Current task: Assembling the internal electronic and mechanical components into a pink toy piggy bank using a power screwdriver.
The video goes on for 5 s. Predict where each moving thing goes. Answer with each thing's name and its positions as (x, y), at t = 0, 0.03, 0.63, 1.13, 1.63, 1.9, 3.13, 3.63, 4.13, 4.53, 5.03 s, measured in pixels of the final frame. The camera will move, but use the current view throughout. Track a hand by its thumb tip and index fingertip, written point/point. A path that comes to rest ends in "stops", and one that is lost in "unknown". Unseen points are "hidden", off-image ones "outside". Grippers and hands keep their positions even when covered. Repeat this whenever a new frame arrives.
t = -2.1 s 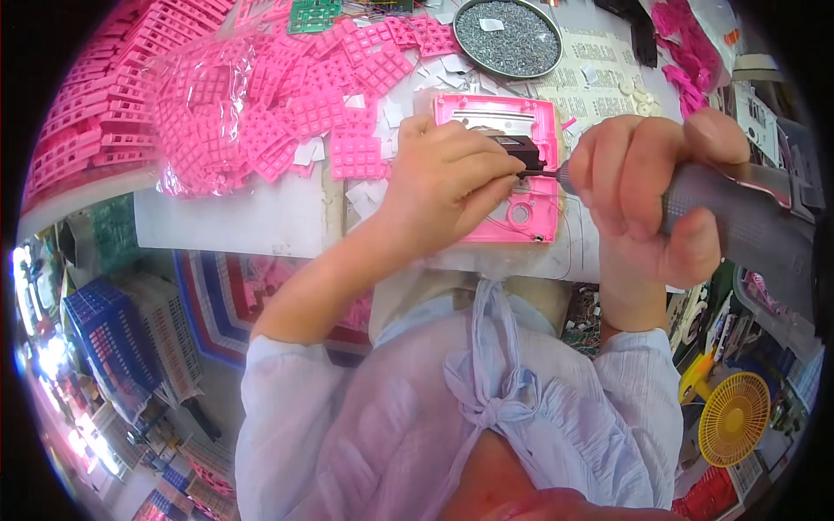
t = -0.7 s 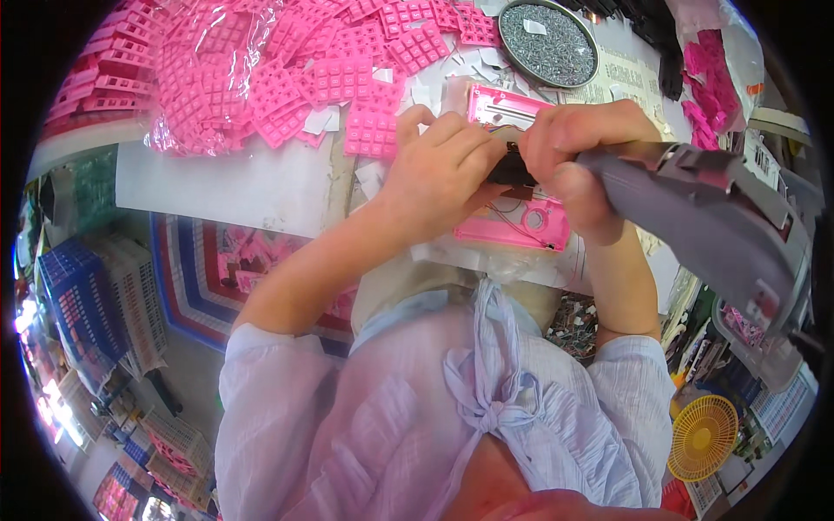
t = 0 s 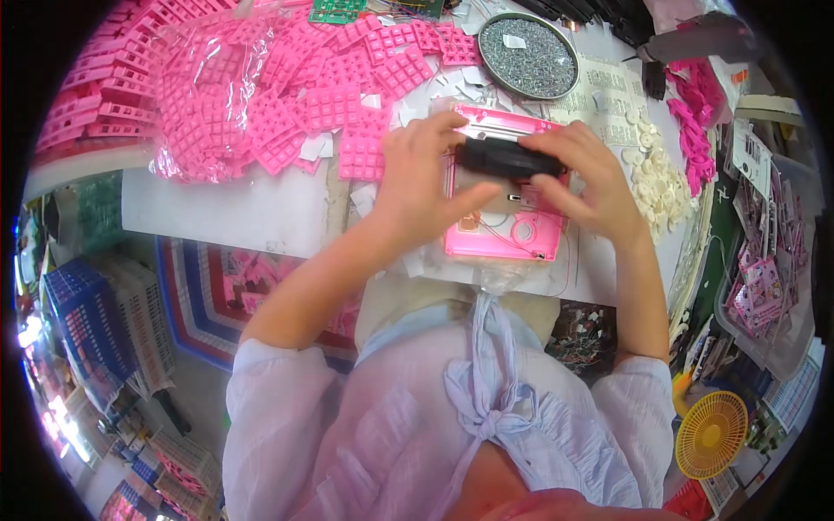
gray power screwdriver: (704, 39) (704, 39) (704, 39) (704, 39) (664, 79) (690, 82) (724, 135) (663, 86) (731, 93) stops
black plastic feeder mechanism: (509, 159) (511, 153) (511, 130) (511, 132) (497, 129) (497, 129) (527, 135) (531, 136) (513, 129) stops
left hand: (486, 188)/(465, 128) (488, 185)/(457, 122) (496, 184)/(491, 129) (511, 73)/(510, 61) (528, 51)/(514, 51) (526, 64)/(509, 60) (520, 150)/(529, 137) (502, 149)/(526, 136) (442, 169)/(479, 143) (439, 178)/(471, 161) (436, 161)/(463, 148)
right hand: (538, 183)/(529, 142) (540, 177)/(530, 138) (538, 150)/(540, 121) (536, 153)/(539, 124) (717, 58)/outside (673, 67)/(660, 21) (649, 106)/(660, 81) (566, 78)/(570, 66) (556, 187)/(564, 159) (522, 199)/(524, 167) (567, 187)/(563, 159)

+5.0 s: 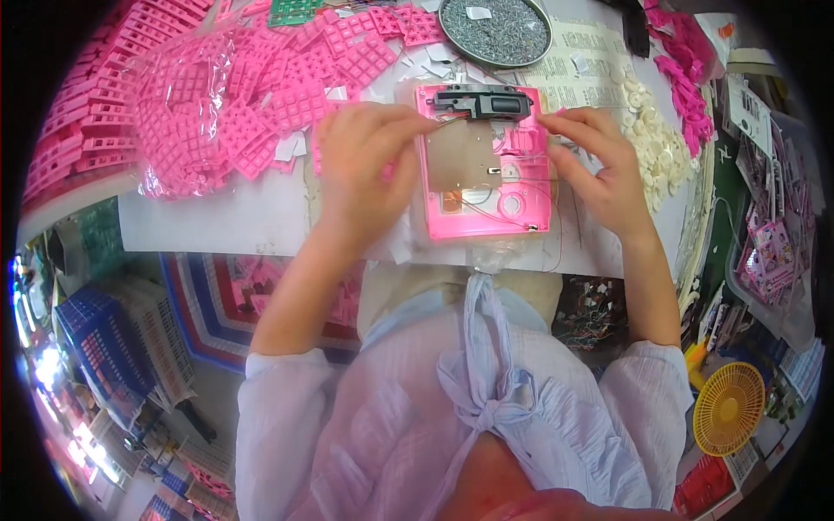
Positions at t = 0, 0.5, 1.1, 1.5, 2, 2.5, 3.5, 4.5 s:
pink panel with circuit board and wires: (483, 163) (483, 163) (483, 163) (483, 163) (483, 163) (486, 162) (249, 301) hidden
black plastic feeder mechanism: (482, 103) (482, 103) (482, 103) (482, 103) (482, 103) (487, 105) (226, 315) hidden
round magenta plastic part: hidden hidden hidden hidden hidden hidden (683, 44) (523, 208)
left hand: (405, 146)/(429, 129) (408, 152)/(429, 139) (413, 108)/(425, 88) (409, 121)/(421, 103) (410, 116)/(421, 100) (470, 120)/(459, 78) (237, 319)/(234, 313) (502, 215)/(497, 194)
right hand: (548, 155)/(541, 127) (504, 171)/(501, 141) (586, 170)/(583, 153) (510, 165)/(516, 151) (509, 162)/(517, 152) (543, 148)/(552, 101) (681, 48)/(691, 39) (544, 195)/(550, 183)

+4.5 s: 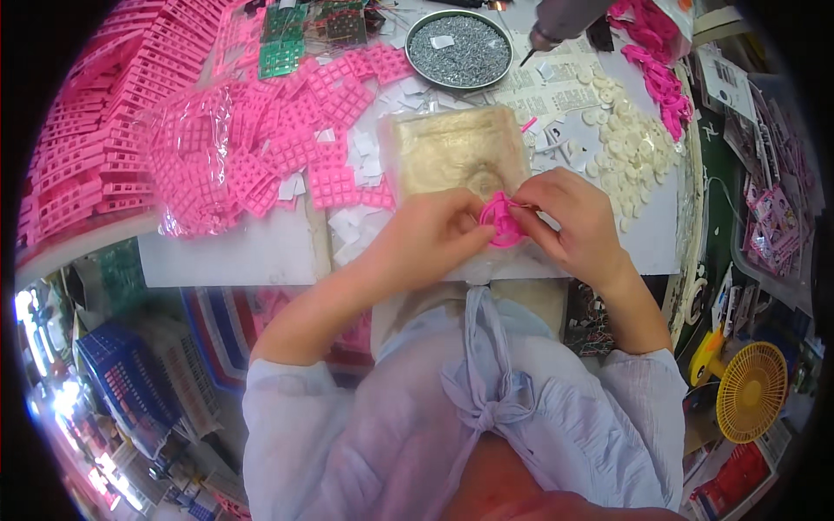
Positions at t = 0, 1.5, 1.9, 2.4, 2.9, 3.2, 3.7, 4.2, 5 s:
round magenta plastic part: (503, 219) (486, 190) stops
pink panel with open keypad grid: (238, 39) (254, 24) (246, 29) (394, 109) (488, 131) (406, 146) (405, 151) (471, 137) (462, 122)
Hello Kitty printed faceplate: hidden hidden hidden hidden hidden (785, 230) (787, 204) (736, 102) (450, 146)
left hand: (484, 228)/(479, 209) (238, 22)/(227, 27) (234, 57)/(226, 57) (280, 81)/(297, 55) (424, 174)/(405, 118) (334, 175)/(320, 133) (323, 183)/(289, 135) (388, 153)/(410, 131) (404, 176)/(348, 115)
right hand: (521, 204)/(524, 191) (589, 199)/(587, 184) (568, 204)/(566, 192) (523, 128)/(479, 104) (528, 182)/(527, 117) (699, 167)/(700, 156) (780, 165)/(779, 161) (752, 158)/(753, 146) (500, 172)/(502, 115)

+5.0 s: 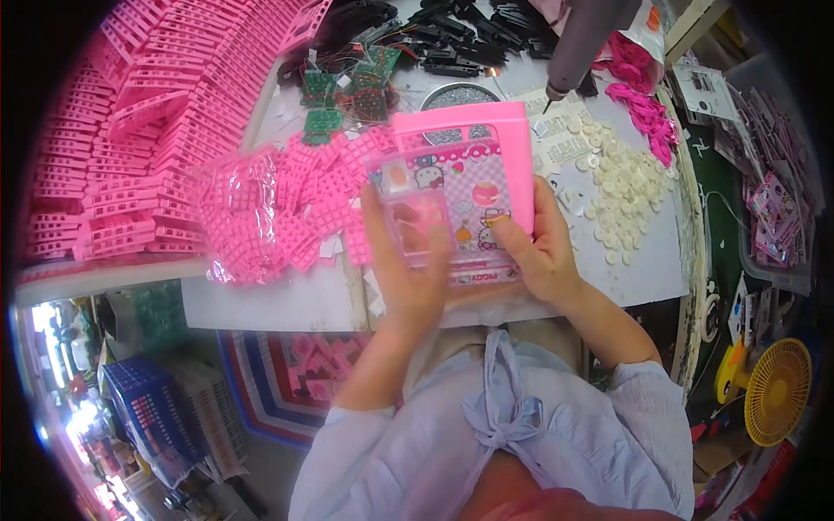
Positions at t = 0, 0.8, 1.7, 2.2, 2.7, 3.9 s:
pink panel with open keypad grid: (463, 189) (459, 208) (445, 199) (457, 197) (484, 203) (471, 234)
Hello Kitty printed faceplate: (443, 212) (456, 229) (431, 215) (438, 220) hidden hidden
left hand: (423, 236)/(374, 188) (460, 256)/(391, 198) (378, 221)/(405, 225) (380, 218)/(407, 229) (413, 235)/(426, 206) (474, 300)/(483, 274)
right hand: (496, 227)/(496, 179) (500, 265)/(485, 188) (504, 261)/(489, 213) (510, 264)/(499, 221) (527, 191)/(507, 167) (575, 123)/(569, 112)

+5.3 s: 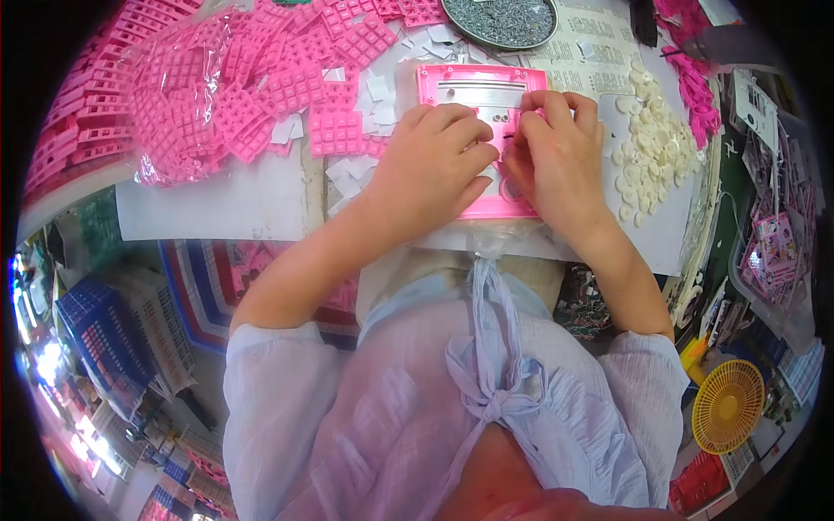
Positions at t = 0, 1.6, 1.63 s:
gray power screwdriver: (732, 46) (733, 201) (735, 200)
left hand: (482, 176)/(493, 154) (521, 181)/(518, 172) (520, 181)/(517, 171)
right hand: (521, 149)/(523, 130) (692, 212)/(676, 53) (693, 212)/(677, 56)

